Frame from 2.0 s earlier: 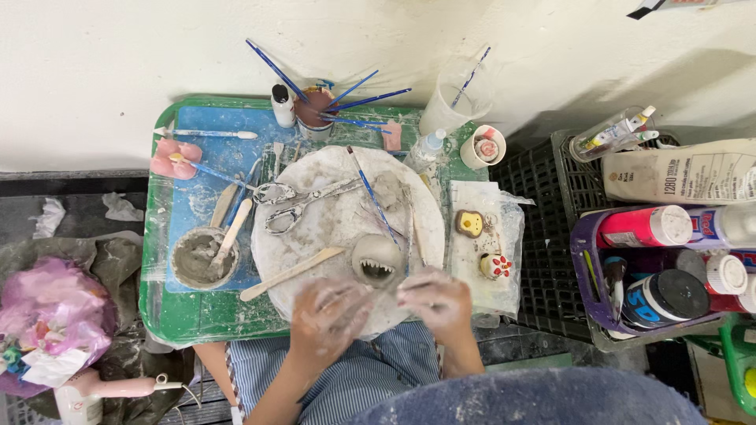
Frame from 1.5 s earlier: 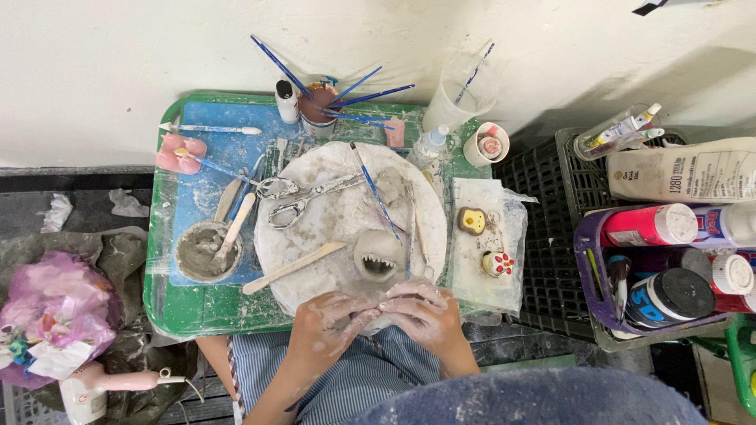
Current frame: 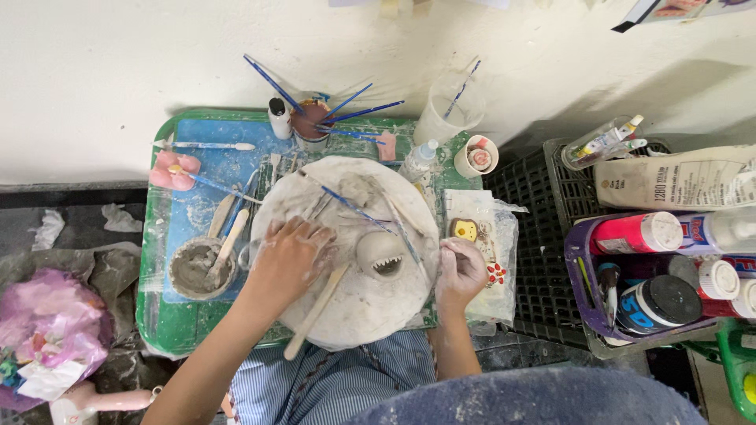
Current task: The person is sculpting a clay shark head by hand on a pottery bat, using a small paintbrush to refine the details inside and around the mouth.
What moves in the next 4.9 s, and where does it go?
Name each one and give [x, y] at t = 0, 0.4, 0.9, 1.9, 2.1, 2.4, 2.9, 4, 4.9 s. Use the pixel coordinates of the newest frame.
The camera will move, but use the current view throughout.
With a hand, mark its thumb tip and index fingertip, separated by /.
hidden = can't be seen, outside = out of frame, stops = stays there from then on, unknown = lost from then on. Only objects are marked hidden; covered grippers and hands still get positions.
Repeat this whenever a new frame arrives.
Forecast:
gray clay shark head: [380, 256] [389, 240] [391, 231] stops
flat wooden modeling tool: [317, 311] [353, 310] [382, 298] [385, 278] stops
clay-smeared blue and white sculpting tool: [408, 240] [403, 211] [399, 199] [393, 194] stops
left hand: [328, 257]/[329, 232] [338, 265]/[342, 231] [357, 253]/[361, 220] [361, 243]/[366, 216] [359, 247]/[364, 218] [355, 244]/[359, 223] stops
right hand: [448, 249]/[452, 247] [436, 261]/[440, 260] [431, 240]/[434, 230] [418, 244]/[428, 238] [419, 242]/[423, 234] [418, 240]/[420, 233] [417, 243]/[421, 233] [425, 235]/[426, 230] [414, 243]/[424, 229]

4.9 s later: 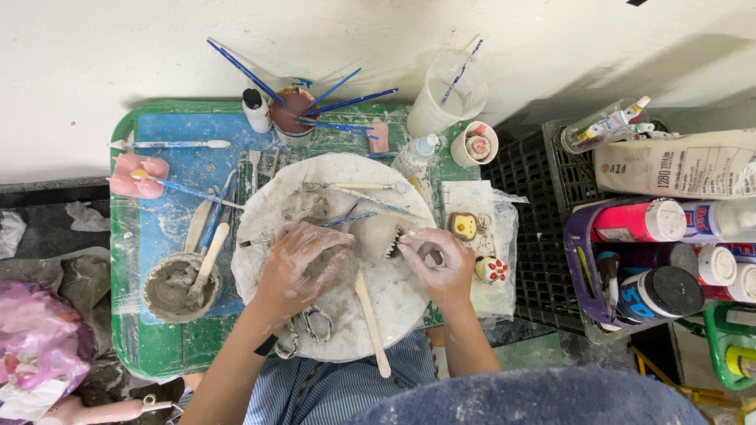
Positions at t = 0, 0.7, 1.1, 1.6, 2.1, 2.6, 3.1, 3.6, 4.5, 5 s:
left hand: [342, 259]/[346, 237] [381, 296]/[381, 277] [386, 300]/[389, 274] [388, 301]/[394, 276] [391, 301]/[392, 273] [386, 298]/[392, 268] [374, 289]/[379, 259] [376, 292]/[378, 260] [373, 289]/[375, 260] [352, 303]/[353, 275]
right hand: [405, 249]/[415, 235] [399, 281]/[415, 270] [398, 276]/[410, 274] [396, 271]/[404, 268] [396, 269]/[407, 266] [399, 271]/[407, 262] [402, 249]/[409, 240] [402, 251]/[409, 242] [399, 244]/[407, 237] [399, 252]/[410, 243]

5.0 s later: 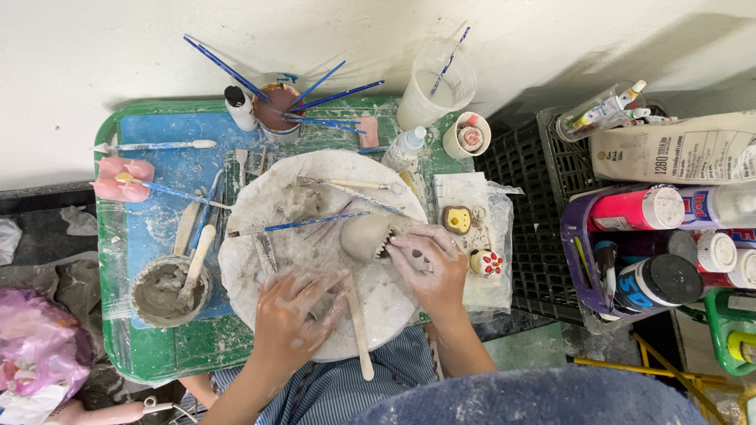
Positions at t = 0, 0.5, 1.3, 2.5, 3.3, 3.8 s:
left hand: [342, 302]/[342, 274] [338, 307]/[336, 281] [331, 303]/[331, 280] [329, 302]/[324, 278] [328, 301]/[323, 277] [325, 295]/[318, 275]

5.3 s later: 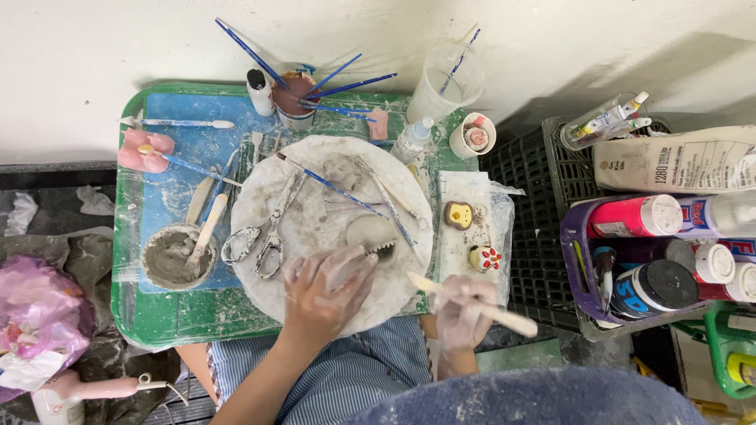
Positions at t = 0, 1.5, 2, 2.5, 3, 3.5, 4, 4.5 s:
flat wooden modeling tool: [472, 303] [447, 288] [444, 288] [451, 288] [446, 290] [437, 288] stops
left hand: [365, 281]/[369, 260] [376, 267]/[372, 226] [378, 266]/[373, 224] [379, 271]/[374, 227] [377, 273]/[365, 233] [379, 266]/[368, 226] stops
right hand: [470, 302]/[458, 288] [429, 284]/[433, 264] [428, 284]/[428, 270] [433, 284]/[433, 273] [432, 283]/[433, 274] [425, 281]/[425, 272] [423, 283]/[421, 271] [423, 282]/[418, 271]

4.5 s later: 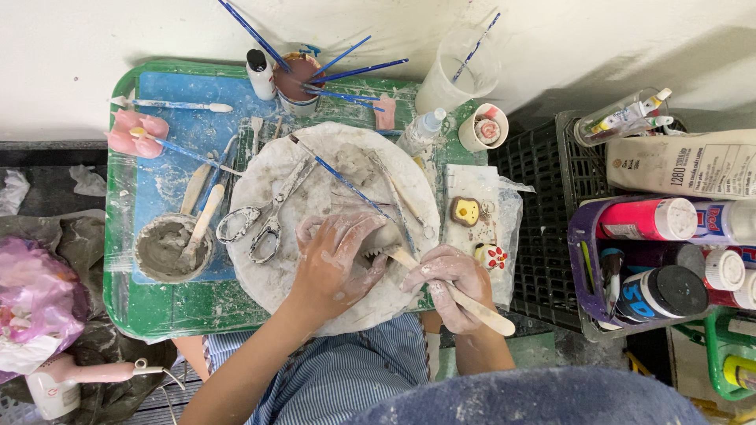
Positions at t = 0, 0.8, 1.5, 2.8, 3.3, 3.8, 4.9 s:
flat wooden modeling tool: [450, 290] [448, 290] [485, 273] [299, 244] stops
clay-smeared blue and white sculpting tool: [398, 205] [398, 205] [398, 205] [427, 225] [500, 301] [476, 269] [450, 249]
left hand: [383, 262]/[377, 219] [383, 262]/[377, 220] [383, 261]/[376, 220] [347, 264]/[336, 227] [381, 267]/[374, 227] [373, 262]/[373, 222] [382, 259]/[384, 216]
right hand: [432, 279]/[427, 268] [430, 278]/[422, 268] [479, 264]/[481, 248] [425, 249]/[429, 228] [500, 302]/[488, 295] [462, 266]/[459, 263] [441, 244]/[440, 238]

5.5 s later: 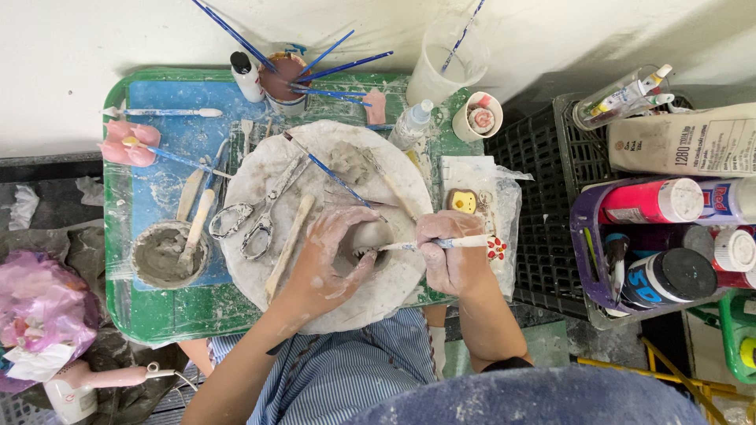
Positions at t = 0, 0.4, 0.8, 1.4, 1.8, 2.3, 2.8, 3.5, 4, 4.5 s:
clay-smeared blue and white sculpting tool: [432, 244] [444, 250] [426, 260] [413, 278] [405, 291] [393, 304] [395, 299] [462, 294] [433, 275] [392, 244]
left hand: [372, 259]/[372, 217] [366, 266]/[370, 218] [375, 262]/[362, 218] [376, 263]/[364, 218] [375, 264]/[363, 220] [374, 265]/[366, 220] [375, 266]/[365, 221] [373, 269]/[361, 221] [341, 288]/[335, 265] [358, 274]/[349, 252]
right hand: [421, 242]/[423, 234] [431, 243]/[431, 239] [408, 258]/[415, 252] [397, 276]/[397, 263] [384, 293]/[390, 275] [374, 308]/[375, 280] [375, 306]/[378, 278] [453, 296]/[450, 284] [420, 257]/[427, 255] [397, 261]/[409, 253]

